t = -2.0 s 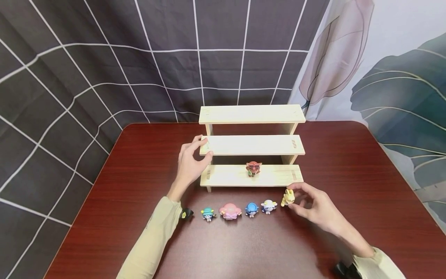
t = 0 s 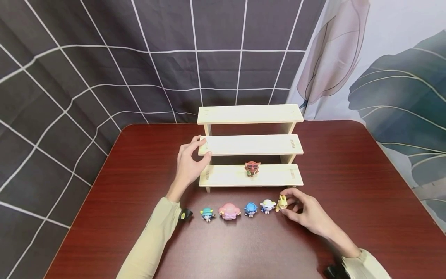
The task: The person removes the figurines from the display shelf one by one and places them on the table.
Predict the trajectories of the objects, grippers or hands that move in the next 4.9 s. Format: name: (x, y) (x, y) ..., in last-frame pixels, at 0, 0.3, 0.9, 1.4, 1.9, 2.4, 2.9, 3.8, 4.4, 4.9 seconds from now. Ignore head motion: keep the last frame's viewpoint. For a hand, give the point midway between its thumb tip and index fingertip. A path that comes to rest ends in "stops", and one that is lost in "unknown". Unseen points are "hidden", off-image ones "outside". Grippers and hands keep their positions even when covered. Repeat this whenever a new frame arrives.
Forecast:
red figurine: (252, 168) (252, 168) (252, 168) (252, 168) (252, 168) (252, 168) (252, 168) (252, 168) (255, 169) (263, 171)
right hand: (284, 205) (285, 205) (288, 203) (290, 191) (275, 177) (264, 172) (257, 171) (253, 170) (257, 171) (265, 174)

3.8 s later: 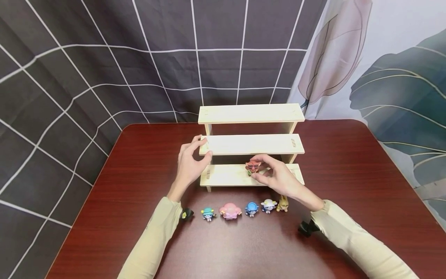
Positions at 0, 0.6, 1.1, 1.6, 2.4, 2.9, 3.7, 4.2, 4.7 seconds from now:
red figurine: (253, 167) (256, 168) (264, 170) (274, 173) (293, 180) (301, 185) (305, 196) (303, 200) (302, 201)
right hand: (254, 169) (258, 170) (266, 174) (275, 176) (294, 183) (303, 188) (307, 199) (305, 202) (304, 203)

